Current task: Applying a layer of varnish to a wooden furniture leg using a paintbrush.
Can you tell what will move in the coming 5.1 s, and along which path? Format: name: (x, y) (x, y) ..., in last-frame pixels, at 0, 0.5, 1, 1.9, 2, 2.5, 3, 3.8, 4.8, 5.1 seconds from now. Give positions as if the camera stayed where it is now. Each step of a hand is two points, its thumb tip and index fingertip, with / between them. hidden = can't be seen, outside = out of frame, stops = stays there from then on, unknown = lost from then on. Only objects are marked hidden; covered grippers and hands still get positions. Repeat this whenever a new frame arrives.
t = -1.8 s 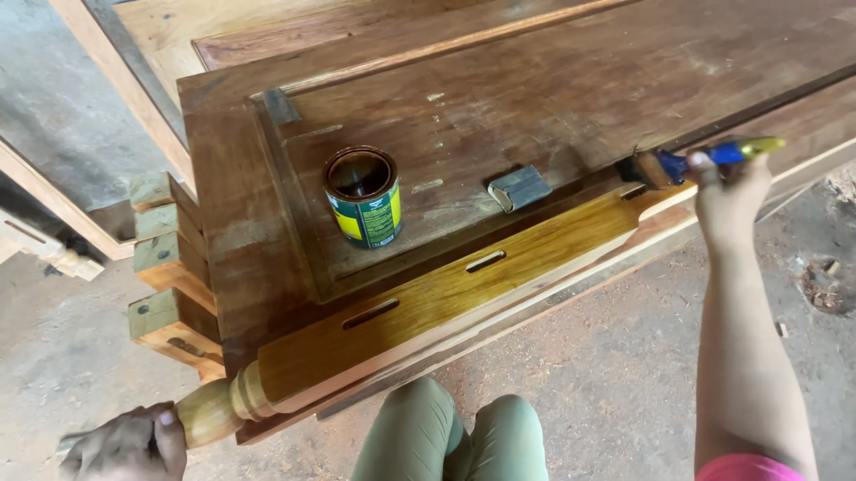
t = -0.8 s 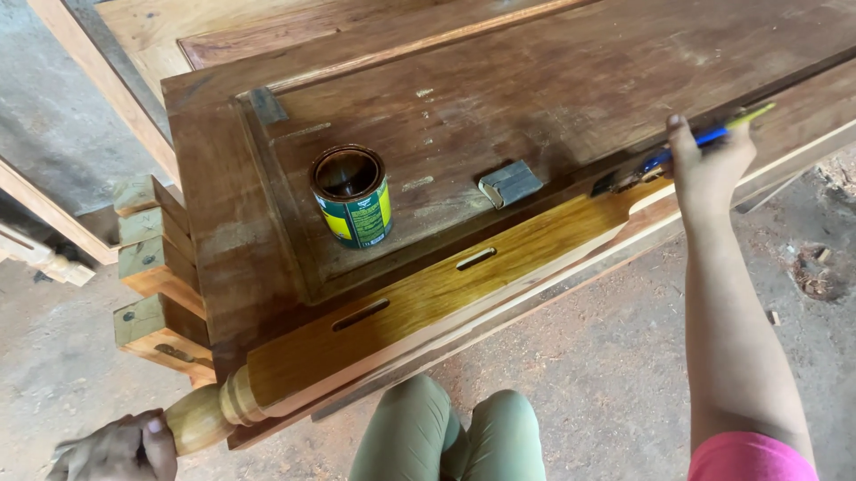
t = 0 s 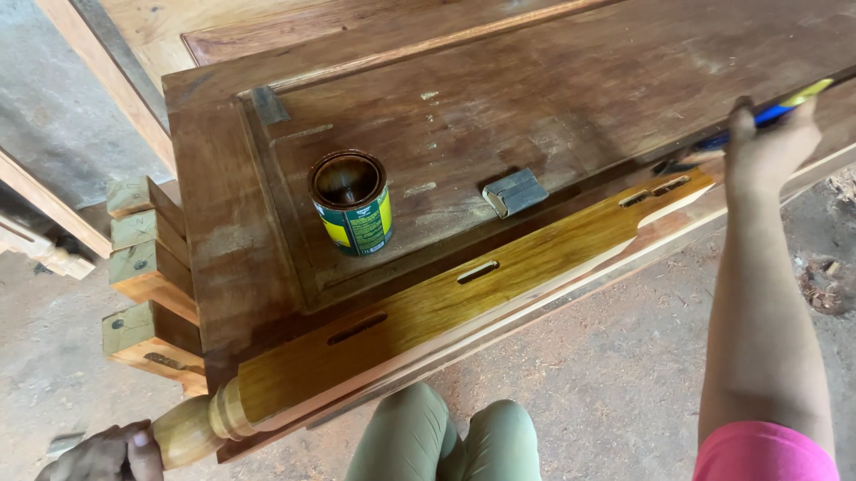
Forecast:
turned wooden furniture leg: (408, 317) (412, 310) (412, 303) (410, 296) (411, 295) (410, 300) (408, 315) (391, 332) (329, 389) (329, 389)
blue-handled paintbrush: (733, 131) (699, 146) (608, 169) (547, 277) (614, 249) (635, 249) (358, 449) (547, 332) (200, 364) (162, 363)
left hand: (133, 427)/(133, 425) (137, 425)/(140, 424) (145, 421)/(136, 434) (137, 418)/(143, 427) (140, 417)/(145, 429) (142, 418)/(146, 426) (138, 419)/(147, 430) (130, 427)/(143, 433) outside outside
right hand: (742, 111)/(756, 105) (711, 129)/(714, 118) (595, 140)/(618, 153) (556, 259)/(570, 274) (628, 227)/(638, 244) (644, 227)/(651, 247) (346, 438)/(375, 458) (556, 317)/(565, 327) (165, 355)/(200, 352) (135, 357)/(161, 355)

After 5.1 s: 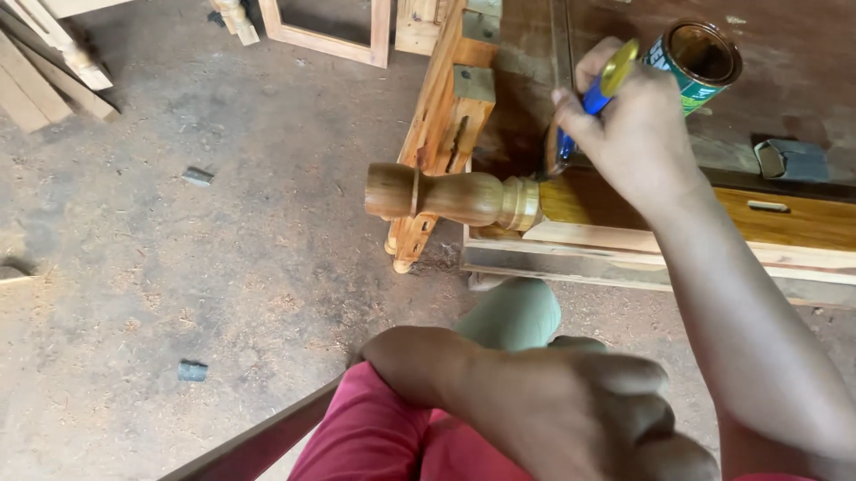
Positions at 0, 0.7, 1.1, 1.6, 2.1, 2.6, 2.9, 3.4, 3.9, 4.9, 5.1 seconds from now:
turned wooden furniture leg: (702, 220) (702, 220) (702, 220) (702, 220) (686, 205) (680, 206) (686, 214) (640, 202) (661, 211) (633, 211) (640, 206)
blue-handled paintbrush: (583, 111) (569, 249) (569, 308) (659, 201) (647, 290) (764, 365) (784, 386) (796, 350) (710, 269) (724, 241) (572, 241)
left hand: (627, 469)/(609, 451) (623, 446)/(631, 443) (654, 428)/(651, 430) (425, 290)/(398, 292) (414, 212)/(400, 214) (431, 212)/(430, 193) (427, 243)/(438, 205) (368, 207)/(359, 182) (370, 182)/(356, 160) (373, 170)/(363, 154) (370, 168)/(363, 152)
right hand: (560, 95)/(592, 102) (552, 232)/(567, 237) (558, 296)/(569, 310) (644, 187)/(671, 199) (642, 276)/(662, 286) (815, 372)/(822, 392) (826, 388)/(825, 400) outside/(834, 365) (702, 268)/(744, 270) (724, 250)/(701, 260) (560, 242)/(569, 247)

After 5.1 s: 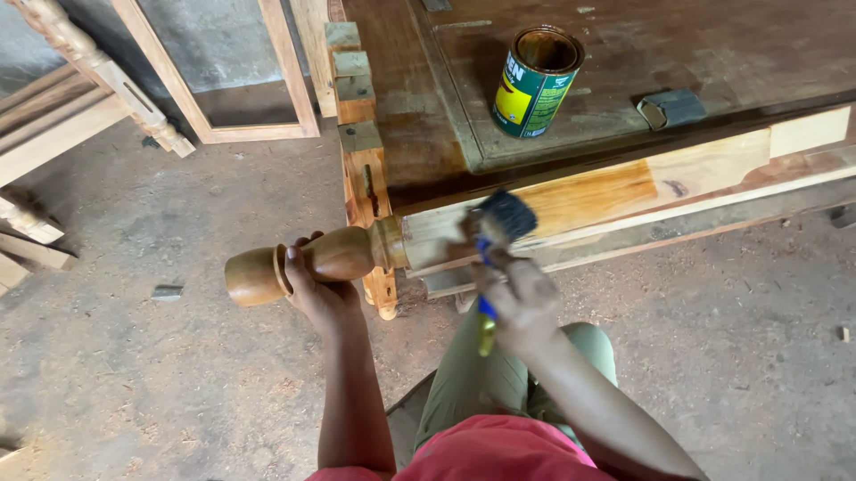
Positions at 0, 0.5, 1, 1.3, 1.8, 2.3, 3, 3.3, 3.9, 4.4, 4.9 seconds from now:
blue-handled paintbrush: (491, 265) (499, 256) (523, 253) (511, 252) (504, 241) (533, 224) (511, 273) (643, 232) (455, 272) (700, 229) (477, 295)
right hand: (482, 268)/(490, 271) (488, 259)/(500, 259) (507, 242)/(527, 244) (497, 244)/(519, 244) (486, 231)/(508, 234) (516, 209)/(530, 221) (500, 268)/(523, 269) (644, 220)/(660, 226) (432, 284)/(443, 279) (703, 220)/(716, 228) (464, 299)/(476, 312)

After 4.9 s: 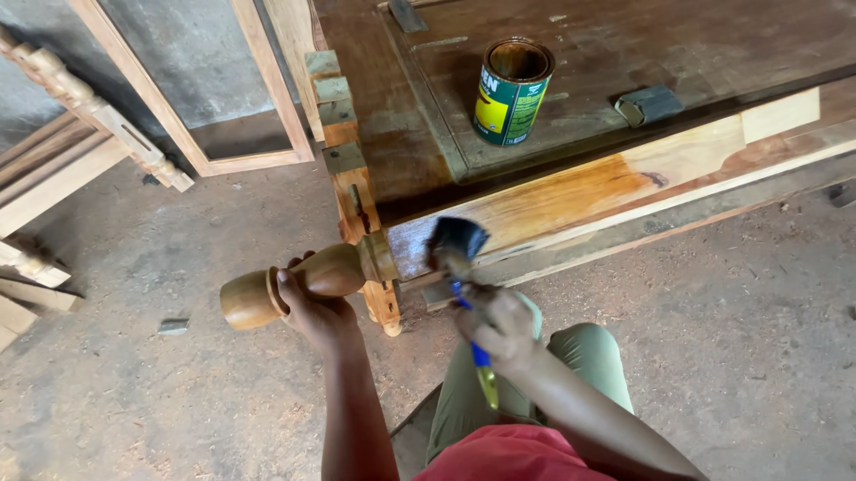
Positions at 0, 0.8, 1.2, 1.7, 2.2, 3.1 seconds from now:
blue-handled paintbrush: (465, 301) (788, 166) (619, 218) (804, 148) (631, 202) (622, 193)
right hand: (453, 305)/(465, 318) (780, 173)/(793, 169) (612, 213)/(619, 219) (802, 139)/(814, 139) (620, 190)/(622, 189) (607, 189)/(618, 192)

